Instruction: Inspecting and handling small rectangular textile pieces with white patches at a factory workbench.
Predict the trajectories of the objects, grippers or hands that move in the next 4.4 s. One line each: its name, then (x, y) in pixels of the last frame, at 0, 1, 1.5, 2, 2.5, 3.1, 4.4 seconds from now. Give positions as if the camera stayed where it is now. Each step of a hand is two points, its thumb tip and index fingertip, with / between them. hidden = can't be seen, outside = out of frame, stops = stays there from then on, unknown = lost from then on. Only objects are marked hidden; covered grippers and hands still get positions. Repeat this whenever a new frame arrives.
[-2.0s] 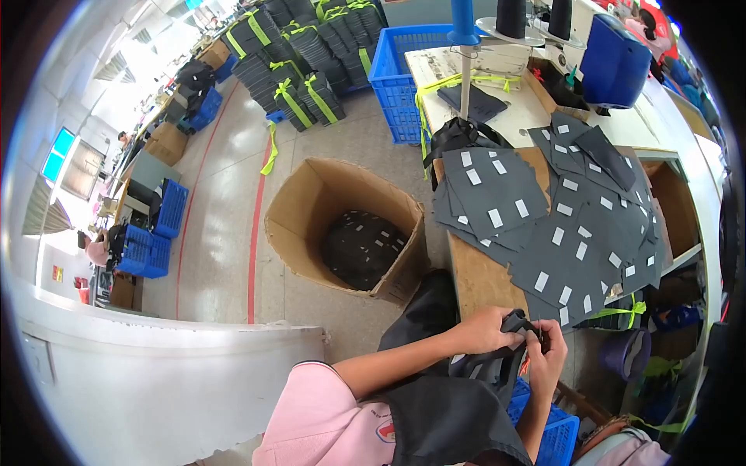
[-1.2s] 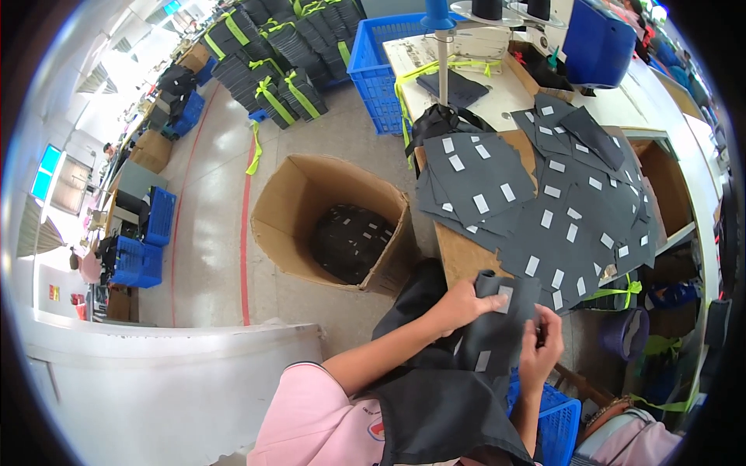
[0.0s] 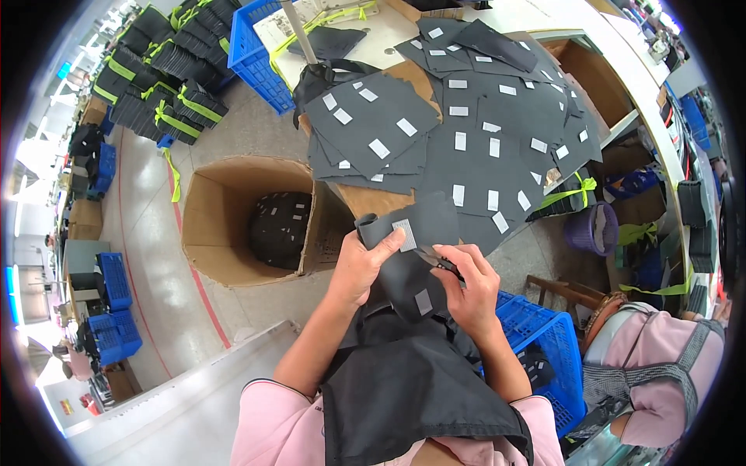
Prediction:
thread snips with orange tie: (441, 262) (454, 275) (467, 257) (481, 236) (494, 230) (459, 255) (501, 249)
dark gray fabric panel with white patches: (414, 256) (409, 226) (415, 217) (454, 255) (466, 221) (466, 232) (477, 248)
left hand: (403, 230)/(402, 228) (359, 185)/(366, 182) (388, 213)/(358, 182) (455, 255)/(455, 231) (430, 210)/(412, 220) (436, 228)/(432, 239) (435, 247)/(441, 233)
right hand: (438, 268)/(442, 249) (437, 284)/(434, 283) (444, 261)/(447, 264) (461, 242)/(452, 233) (476, 240)/(499, 214) (458, 263)/(469, 248) (477, 247)/(480, 248)

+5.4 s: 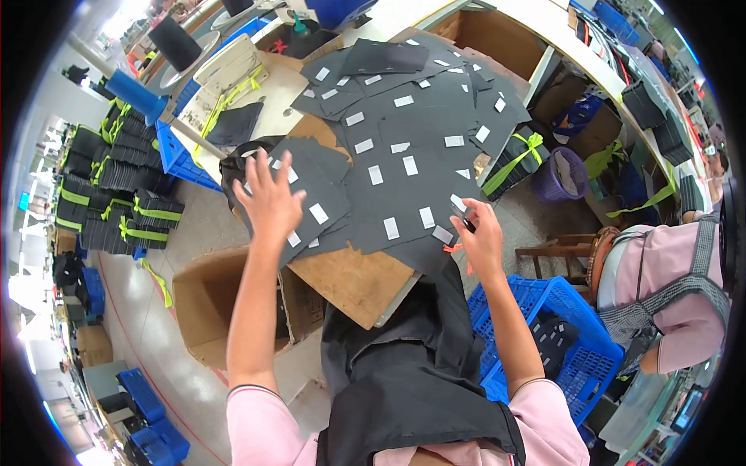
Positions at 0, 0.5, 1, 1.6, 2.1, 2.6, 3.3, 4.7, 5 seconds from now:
thread snips with orange tie: (466, 217) (431, 175) (438, 146) (490, 253) (436, 294) (427, 294) (435, 304) (450, 272) (428, 276)
dark gray fabric panel with white patches: (401, 196) (400, 195) (404, 181) (418, 275) (399, 302) (394, 309) (395, 309) (381, 298) (400, 284)
left hand: (293, 195)/(286, 158) (348, 202)/(337, 167) (386, 227)/(362, 180) (386, 255)/(387, 245) (383, 275)/(376, 268) (386, 285)/(365, 280) (390, 284)/(370, 273) (340, 276)/(330, 260) (403, 297)/(360, 215)
right hand: (453, 220)/(466, 203) (429, 182)/(446, 163) (432, 158)/(439, 146) (478, 254)/(478, 243) (425, 296)/(438, 278) (424, 301)/(427, 284) (430, 310)/(431, 295) (427, 278)/(435, 280) (416, 281)/(414, 271)

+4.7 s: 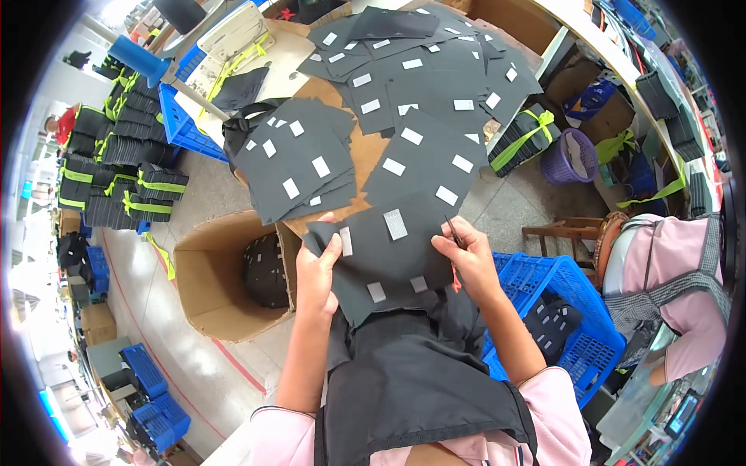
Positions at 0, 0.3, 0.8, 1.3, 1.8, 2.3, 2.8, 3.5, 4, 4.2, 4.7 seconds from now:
thread snips with orange tie: (456, 235) (433, 234) (462, 250) (444, 229) (406, 257) (444, 222) (420, 248) (409, 249) (417, 235) (377, 197) (348, 166)
dark gray fabric panel with white patches: (382, 259) (402, 238) (394, 238) (391, 287) (378, 283) (388, 279) (364, 288) (368, 291) (298, 178) stops
left hand: (340, 235)/(332, 220) (405, 256)/(362, 164) (361, 218)/(357, 209) (388, 251)/(388, 233) (379, 263)/(378, 227) (388, 245)/(396, 233) (358, 250)/(362, 245) (365, 255)/(371, 251) (277, 165)/(235, 158) (288, 172)/(247, 175) (288, 186)/(250, 177)
right hand: (432, 240)/(440, 243) (420, 239)/(418, 227) (444, 250)/(441, 234) (428, 236)/(438, 212) (416, 270)/(414, 255) (442, 237)/(441, 226) (411, 254)/(413, 232) (408, 257)/(407, 240) (405, 242)/(410, 221) (375, 202)/(372, 177) (350, 170)/(348, 145)

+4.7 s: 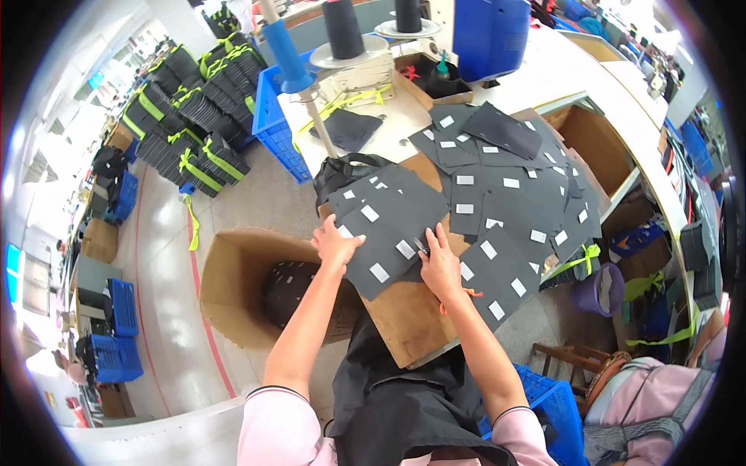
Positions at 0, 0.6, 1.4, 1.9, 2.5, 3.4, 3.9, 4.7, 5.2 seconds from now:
thread snips with orange tie: (423, 249) (435, 248) (496, 317) (512, 310) (487, 329) (467, 363) (503, 344) (478, 354) (474, 350)
stack of dark gray fabric panels: (382, 221) (396, 222) (296, 296) stops
dark gray fabric panel with white patches: (492, 280) (492, 280) (492, 280) (491, 278) (478, 294) (477, 324) (464, 379) (459, 365) (453, 363)
left hand: (362, 241)/(329, 216) (368, 240)/(355, 224) (303, 295)/(275, 282) (480, 263)/(469, 232) (430, 280)/(437, 272) (458, 286)/(459, 278) (479, 338)/(483, 329) (457, 331)/(459, 327) (452, 328)/(452, 322)
right hand: (423, 254)/(430, 231) (435, 255)/(431, 235) (488, 318)/(481, 314) (499, 302)/(509, 299) (477, 315)/(485, 306) (463, 359)/(460, 352) (497, 346)/(512, 345) (473, 359)/(486, 347) (467, 353)/(478, 344)

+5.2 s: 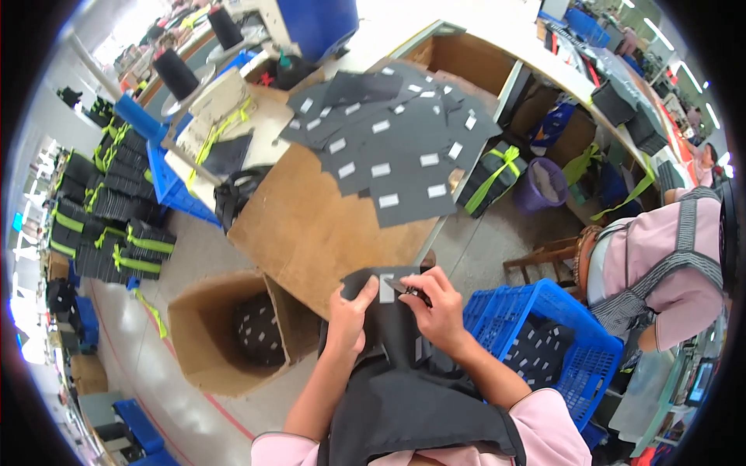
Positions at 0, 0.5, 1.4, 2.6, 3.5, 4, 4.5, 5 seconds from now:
thread snips with orange tie: (409, 290) (411, 263) (397, 288) (413, 301) (428, 270) (411, 296) (418, 284) (408, 285)
dark gray fabric panel with white patches: (392, 311) (383, 306) (376, 312) (377, 327) (383, 283) (374, 317) (373, 321) (375, 325)
left hand: (375, 280)/(375, 274) (367, 274)/(368, 269) (377, 294)/(366, 270) (380, 302)/(368, 279) (361, 293)/(288, 245) (382, 295)/(379, 282) (378, 298)/(372, 285) (376, 298)/(370, 288)
right hand: (405, 296)/(408, 282) (406, 266)/(409, 253) (401, 292)/(399, 281) (410, 308)/(412, 289) (413, 272)/(412, 271) (409, 302)/(413, 282) (411, 287)/(413, 273) (395, 295)/(401, 276)

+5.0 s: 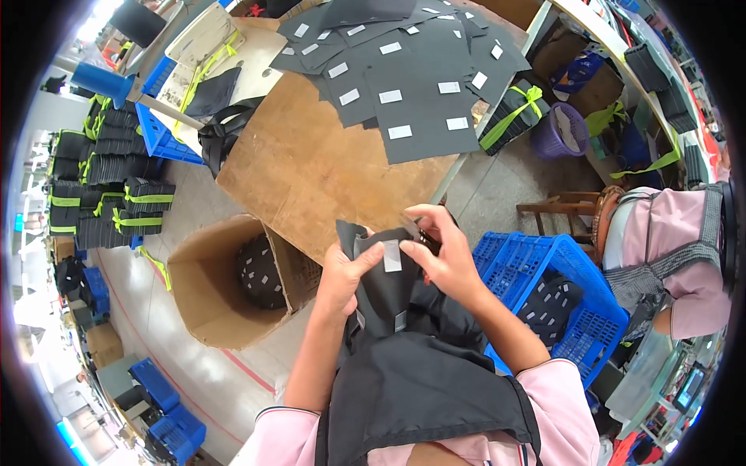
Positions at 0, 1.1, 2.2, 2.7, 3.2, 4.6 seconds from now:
thread snips with orange tie: (422, 234) (425, 249) (423, 248) (424, 249) (425, 247) (502, 218)
dark gray fabric panel with white patches: (382, 282) (386, 271) (387, 269) (389, 272) (388, 272) (274, 173)
dark gray fabric panel with white patches: (423, 110) (423, 110) (423, 110) (423, 110) (423, 110) (422, 224)
left hand: (384, 249)/(377, 235) (389, 250)/(374, 222) (386, 246)/(372, 220) (390, 249)/(375, 221) (393, 250)/(378, 222) (398, 196)/(400, 141)
right hand: (406, 246)/(415, 222) (433, 258)/(431, 239) (420, 257)/(423, 240) (423, 259)/(426, 241) (426, 257)/(428, 240) (478, 235)/(476, 228)

